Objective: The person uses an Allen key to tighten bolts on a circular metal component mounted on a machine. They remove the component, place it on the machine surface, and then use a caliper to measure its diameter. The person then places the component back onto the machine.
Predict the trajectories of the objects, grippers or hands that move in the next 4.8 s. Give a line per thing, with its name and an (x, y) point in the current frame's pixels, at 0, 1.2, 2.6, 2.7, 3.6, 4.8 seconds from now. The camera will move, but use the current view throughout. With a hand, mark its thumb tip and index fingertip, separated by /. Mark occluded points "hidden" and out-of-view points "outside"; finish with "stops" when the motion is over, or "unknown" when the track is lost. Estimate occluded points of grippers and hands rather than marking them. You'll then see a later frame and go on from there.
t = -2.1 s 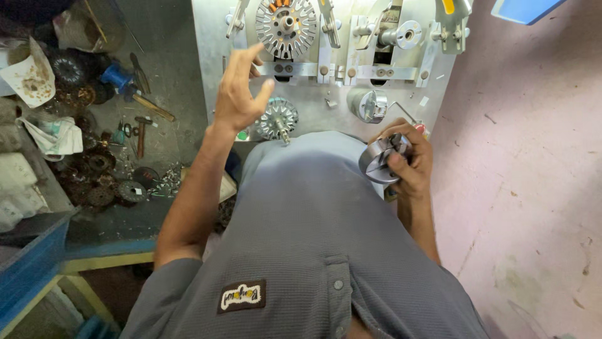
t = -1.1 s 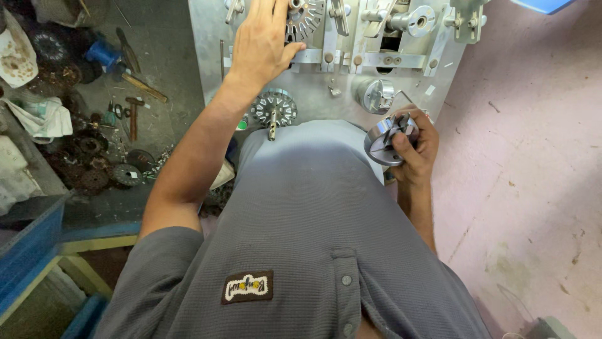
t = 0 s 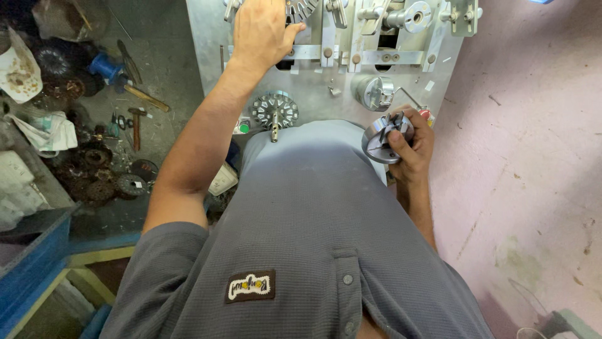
round polished steel winding die: (387, 138) (385, 138) (381, 140) (381, 139) (379, 139) (369, 131)
slotted stator with copper windings: (292, 4) outside outside outside outside outside
left hand: (304, 27)/(282, 9) (302, 28)/outside unknown
right hand: (394, 134)/(393, 117) (390, 133)/(390, 119) (385, 135)/(385, 121) (385, 135)/(385, 121) (382, 132)/(384, 119) (364, 127)/(371, 115)

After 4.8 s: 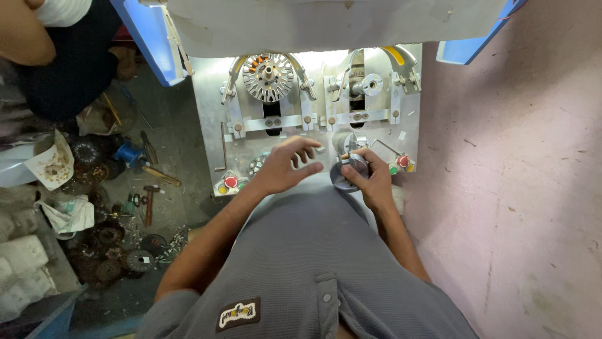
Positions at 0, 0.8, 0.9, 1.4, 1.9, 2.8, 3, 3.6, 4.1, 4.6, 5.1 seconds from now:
round polished steel winding die: (349, 172) (335, 167) (334, 168) (331, 163) (346, 165) (345, 169) (345, 171) (350, 171) (348, 180) (347, 187) (347, 199)
bare slotted stator with shaft: (261, 168) (261, 168) (261, 168) (261, 168) (261, 168) (274, 167) (275, 167) (289, 163) (289, 172) (294, 179) (298, 183)
left hand: (320, 166)/(317, 145) (336, 175)/(329, 167) (333, 171)/(326, 166) (330, 164)/(317, 161) (290, 181)/(292, 157) (284, 167)/(277, 142) (283, 156)/(277, 138) (295, 159)/(299, 125) (297, 172)/(307, 135) (305, 177)/(318, 140) (304, 189)/(323, 150)
right hand: (343, 169)/(349, 159) (332, 171)/(338, 154) (332, 174)/(337, 152) (333, 170)/(334, 148) (348, 165)/(345, 150) (343, 173)/(349, 153) (343, 174)/(349, 154) (345, 177)/(354, 154) (338, 183)/(348, 165) (339, 186)/(347, 172) (341, 197)/(351, 183)

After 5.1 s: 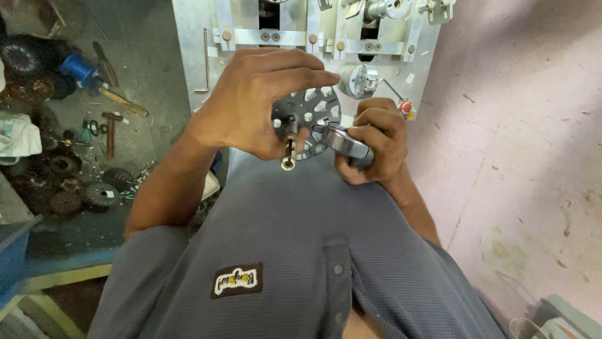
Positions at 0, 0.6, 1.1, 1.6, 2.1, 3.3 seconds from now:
round polished steel winding die: (346, 145) (334, 94) (329, 98) (329, 96) (378, 86) (301, 115)
bare slotted stator with shaft: (301, 118) (290, 88) (290, 94) (285, 94) (242, 57) (279, 49)
left hand: (298, 128)/(329, 79) (321, 52)/(300, 74) (314, 53)/(294, 78) (303, 55)/(288, 78) (253, 57)/(237, 52) (288, 108)/(293, 100)
right hand: (338, 141)/(354, 126) (333, 96)/(333, 76) (328, 102)/(330, 82) (330, 102)/(333, 77) (380, 102)/(380, 63) (310, 133)/(308, 79)

